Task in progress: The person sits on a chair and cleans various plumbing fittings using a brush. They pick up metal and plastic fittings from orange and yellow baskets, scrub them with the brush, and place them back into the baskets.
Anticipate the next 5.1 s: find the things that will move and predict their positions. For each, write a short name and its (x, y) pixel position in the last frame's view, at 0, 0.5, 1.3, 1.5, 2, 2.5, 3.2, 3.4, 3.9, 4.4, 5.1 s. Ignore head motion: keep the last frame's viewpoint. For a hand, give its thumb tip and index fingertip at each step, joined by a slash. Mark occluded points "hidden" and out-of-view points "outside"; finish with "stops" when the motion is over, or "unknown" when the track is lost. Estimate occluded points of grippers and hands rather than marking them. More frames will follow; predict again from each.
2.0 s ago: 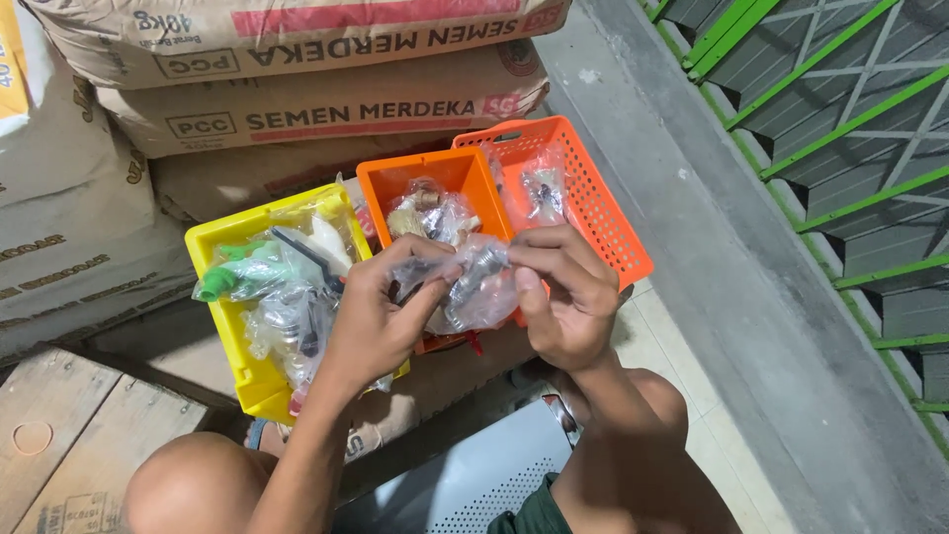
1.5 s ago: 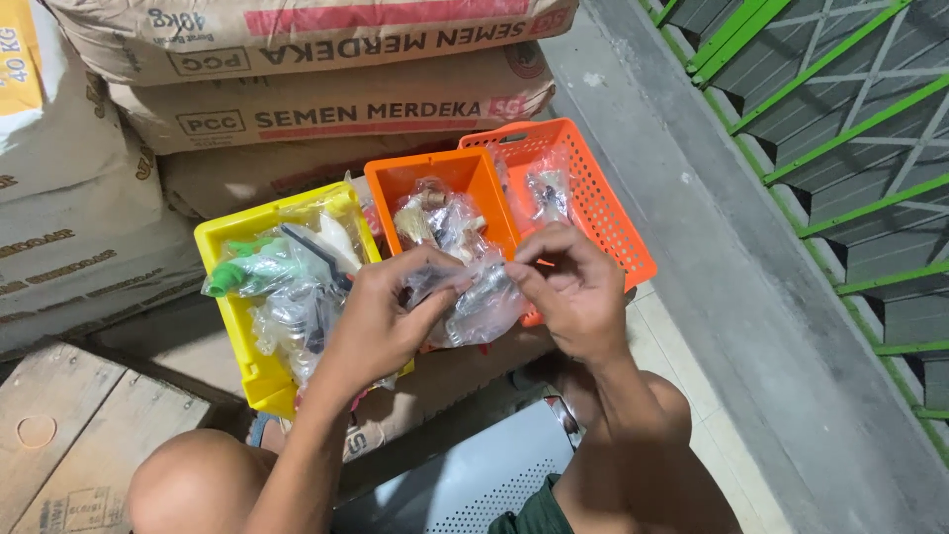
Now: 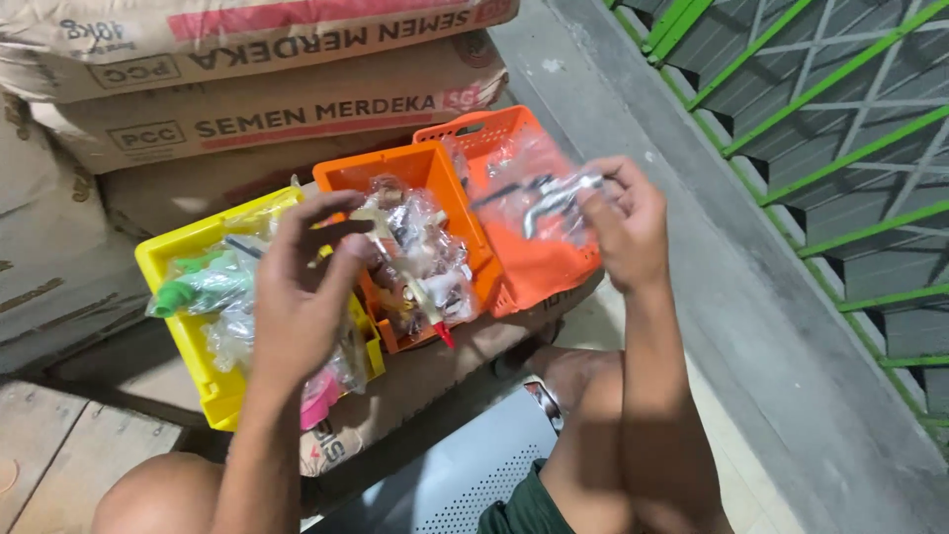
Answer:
paintbrush with red-tipped cream handle: (405, 274) (405, 274) (405, 274) (405, 274) (405, 274) (405, 274) (405, 274) (405, 274) (388, 270) (394, 311) (400, 325)
white faucet with chrome lever: (442, 289) (442, 289) (442, 289) (442, 289) (442, 289) (442, 289) (442, 289) (442, 289) (444, 298) (495, 206) (451, 246)
chrome faucet in clear bag: (549, 200) (509, 183) stops
clear plastic wrapper bag: (448, 282) (448, 282) (448, 282) (440, 279) (446, 263) (446, 269) (447, 279) (447, 279) (449, 281) (538, 210) (503, 255)
left hand: (362, 240)/(347, 196) (323, 227)/(313, 191) (350, 245)/(346, 217) (375, 260)/(373, 233) (348, 247)/(343, 224) (378, 257)/(373, 230) (398, 290)/(401, 260) (401, 311)/(408, 287) (415, 315)/(413, 294) (414, 296)/(411, 264) (410, 250)/(424, 234)
right hand: (581, 188)/(577, 171) (546, 260)/(537, 245) (463, 327)/(432, 267) (450, 299)/(432, 264) (465, 260)/(444, 221) (456, 303)/(439, 226) (480, 303)/(474, 279) (480, 305)/(464, 273) (484, 310)/(476, 288) (528, 229)/(534, 206) (495, 248)/(483, 234)

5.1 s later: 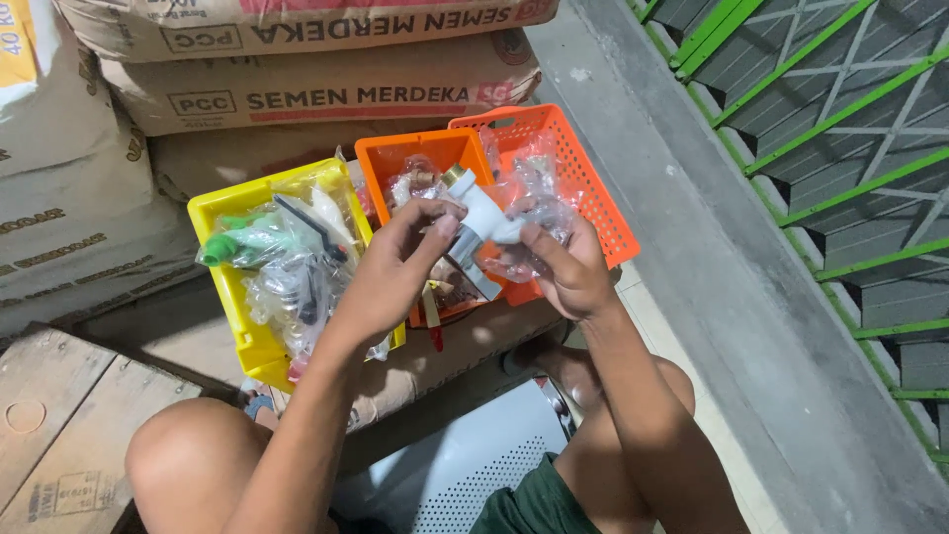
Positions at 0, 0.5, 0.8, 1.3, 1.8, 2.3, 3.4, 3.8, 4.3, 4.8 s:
paintbrush with red-tipped cream handle: (427, 294) (427, 294) (427, 294) (427, 294) (427, 294) (427, 294) (428, 275) (419, 272) (438, 263) (363, 199)
white faucet with chrome lever: (483, 220) (477, 222) (491, 232) (582, 204) (572, 207) (586, 231) (699, 222) (708, 204) (687, 192) (572, 210)
clear plastic wrapper bag: (531, 234) (506, 220) (477, 250) (449, 212) (470, 224) (492, 223) (596, 234) stops
left hand: (446, 218)/(458, 207) (466, 237)/(457, 210) (484, 259)/(476, 232) (388, 189)/(401, 220) (428, 219)/(415, 225) (433, 206)/(433, 224) (407, 307)/(433, 292) (417, 312)/(416, 301) (432, 304)/(445, 285) (363, 189)/(349, 180)
right hand: (524, 226)/(513, 214) (484, 242)/(570, 143) (496, 252)/(502, 198) (615, 183)/(590, 167) (610, 192)/(577, 165) (581, 263)/(568, 174) (708, 175)/(656, 195) (731, 159)/(666, 167) (720, 151)/(648, 151) (584, 165)/(540, 178)

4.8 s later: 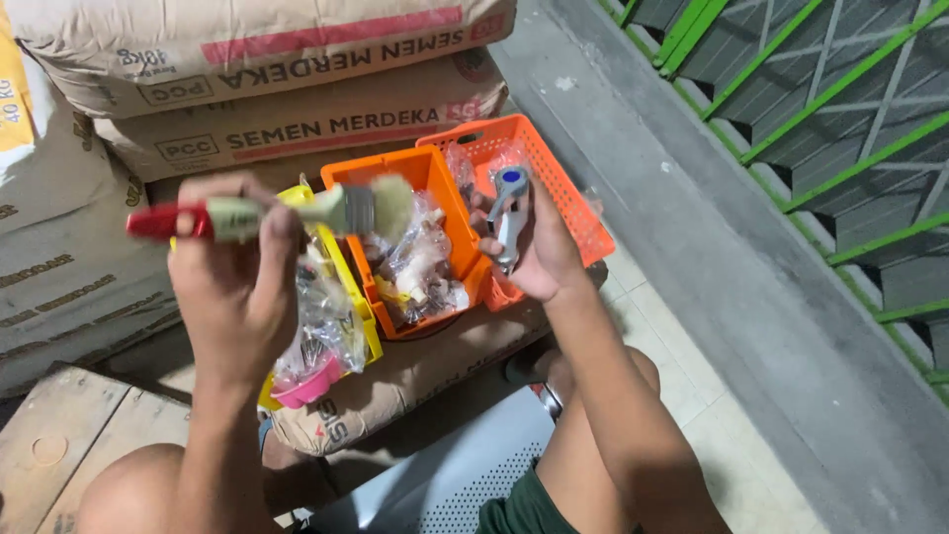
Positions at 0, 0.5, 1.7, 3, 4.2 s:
paintbrush with red-tipped cream handle: (274, 217) (334, 268) (354, 276) (374, 282) (333, 271)
white faucet with chrome lever: (509, 212) (423, 223) (446, 226) (457, 222) (419, 217)
left hand: (286, 208)/(274, 202) (307, 265)/(327, 247) (370, 278)/(377, 258) (375, 285)/(397, 280) (339, 274)/(348, 258)
right hand: (528, 168)/(490, 185) (447, 200)/(429, 185) (477, 202)/(453, 197) (477, 198)/(461, 200) (463, 204)/(423, 198)

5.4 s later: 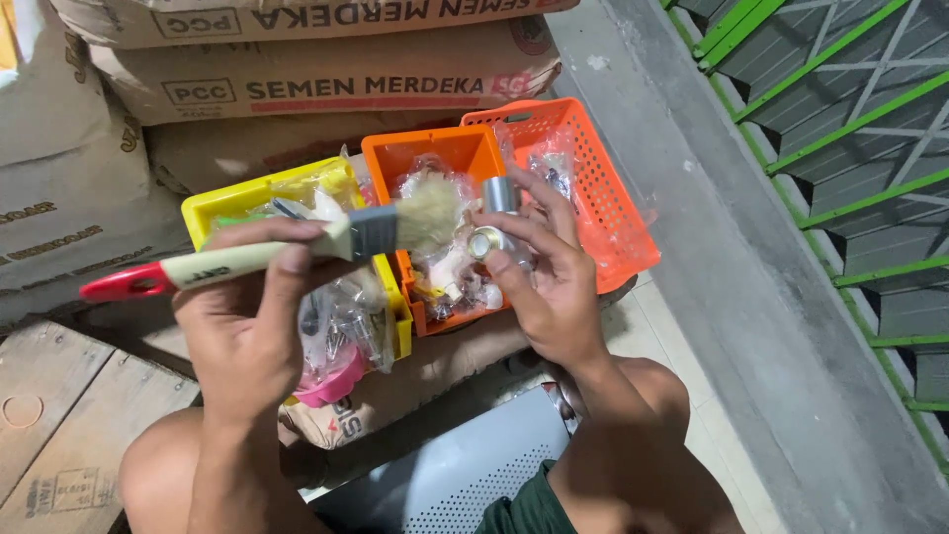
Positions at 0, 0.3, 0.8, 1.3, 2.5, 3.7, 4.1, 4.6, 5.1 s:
paintbrush with red-tipped cream handle: (282, 252) (287, 246) (318, 258) (297, 252) (346, 271) (408, 269) (379, 262) (385, 270) (363, 269)
white faucet with chrome lever: (497, 234) (493, 258) (494, 274) (528, 262) (538, 267) (564, 272) (538, 275) (543, 274) (526, 274)
left hand: (304, 254)/(309, 237) (309, 243)/(319, 230) (347, 260)/(354, 246) (317, 247)/(327, 238) (371, 272)/(386, 262) (412, 268)/(431, 258) (382, 260)/(404, 250) (397, 272)/(413, 258) (366, 268)/(390, 262)
right hand: (494, 252)/(478, 222) (531, 266)/(485, 232) (454, 311)/(481, 202) (543, 263)/(504, 213) (531, 224)/(520, 249) (553, 213)/(518, 248) (538, 219)/(506, 246) (532, 222)/(503, 239) (523, 231)/(501, 264)

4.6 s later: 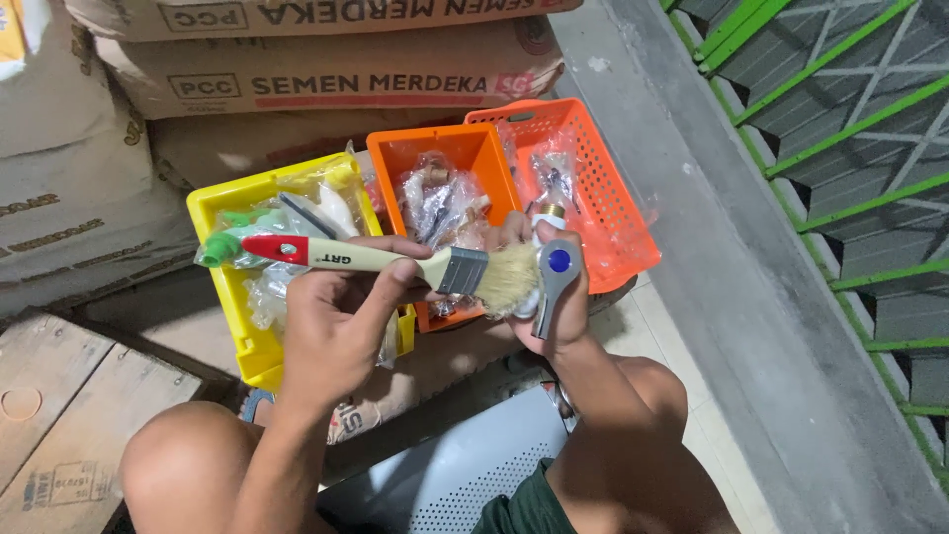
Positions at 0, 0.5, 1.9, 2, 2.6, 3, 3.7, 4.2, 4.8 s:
paintbrush with red-tipped cream handle: (393, 264) (371, 262) (326, 241) (321, 241) (328, 250) (323, 247) (334, 249) (335, 249) (344, 248)
white faucet with chrome lever: (547, 271) (531, 271) (550, 242) (542, 248) (538, 261) (530, 268) (545, 262) (541, 264) (554, 259)
left hand: (405, 266)/(420, 253) (374, 261)/(398, 256) (343, 238)/(358, 232) (339, 240)/(355, 233) (352, 250)/(369, 244) (346, 247)/(360, 238) (354, 249)/(371, 240) (359, 252)/(376, 241) (368, 251)/(386, 242)
right hand: (538, 219)/(508, 236) (528, 228)/(506, 260) (572, 218)/(545, 200) (563, 221)/(538, 211) (524, 238)/(510, 242) (513, 248)/(504, 252) (535, 236)/(512, 242) (526, 241)/(513, 245) (538, 238)/(525, 236)

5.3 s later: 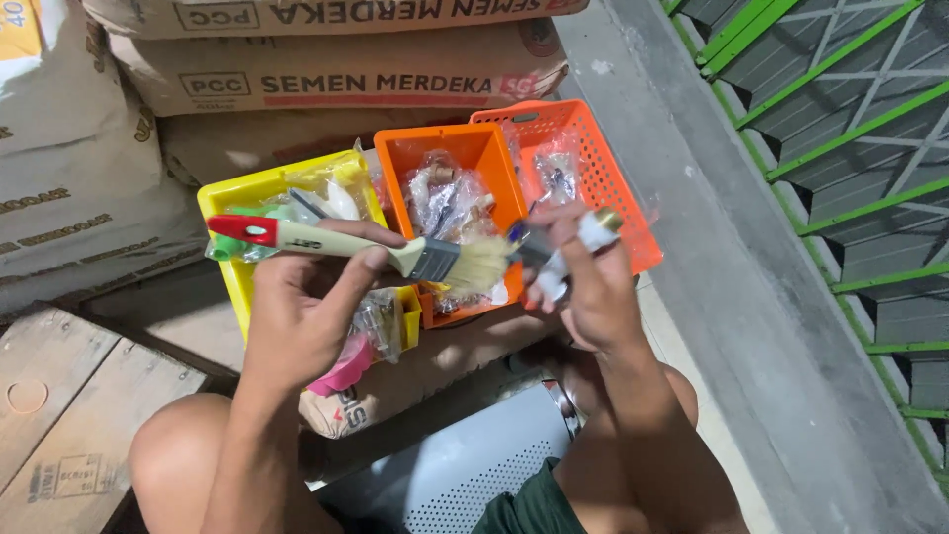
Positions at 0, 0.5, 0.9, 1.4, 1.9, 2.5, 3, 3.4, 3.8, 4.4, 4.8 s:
paintbrush with red-tipped cream handle: (360, 249) (358, 240) (348, 236) (358, 236) (360, 246) (443, 342) outside outside outside outside outside
white faucet with chrome lever: (565, 254) (597, 232) (571, 247) (567, 250) (590, 218) (620, 353) (606, 474) (557, 471) (583, 492) (546, 498) (551, 505)
left hand: (382, 253)/(402, 245) (377, 240)/(394, 233) (364, 233)/(382, 226) (375, 236)/(395, 229) (390, 253)/(402, 233) (471, 360)/(473, 331) outside/(444, 494) outside/(400, 513) outside/(438, 504) outside/(418, 491) outside/(408, 484)
right hand: (562, 228)/(537, 225) (623, 203)/(594, 199) (579, 217)/(556, 217) (581, 221)/(563, 226) (640, 205)/(595, 155) (677, 358)/(637, 275) (653, 512)/(633, 391) (577, 495)/(598, 434) (664, 496)/(621, 451) (610, 480)/(566, 469) (620, 489)/(587, 484)

